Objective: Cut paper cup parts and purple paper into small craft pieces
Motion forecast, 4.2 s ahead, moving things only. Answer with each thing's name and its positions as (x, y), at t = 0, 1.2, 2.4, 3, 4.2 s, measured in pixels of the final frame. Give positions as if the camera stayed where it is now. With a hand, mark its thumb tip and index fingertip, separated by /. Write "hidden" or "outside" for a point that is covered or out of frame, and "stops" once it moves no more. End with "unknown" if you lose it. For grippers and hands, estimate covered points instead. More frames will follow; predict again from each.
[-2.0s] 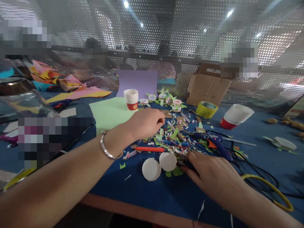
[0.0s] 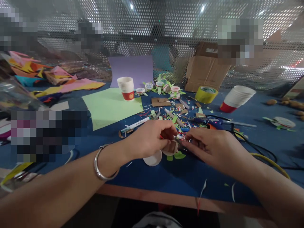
dark-handled scissors: (189, 142) (186, 143) (192, 139) (188, 122) (187, 127)
small brown cardboard piece: (171, 146) (170, 144) (165, 120) (166, 122) (172, 128)
left hand: (168, 142)/(177, 138) (171, 147)/(174, 135) (165, 124)/(163, 106) (174, 127)/(172, 119) (179, 130)/(172, 122)
right hand: (184, 141)/(189, 143) (185, 141)/(191, 145) (197, 143)/(200, 146) (189, 125)/(199, 137) (189, 127)/(187, 141)

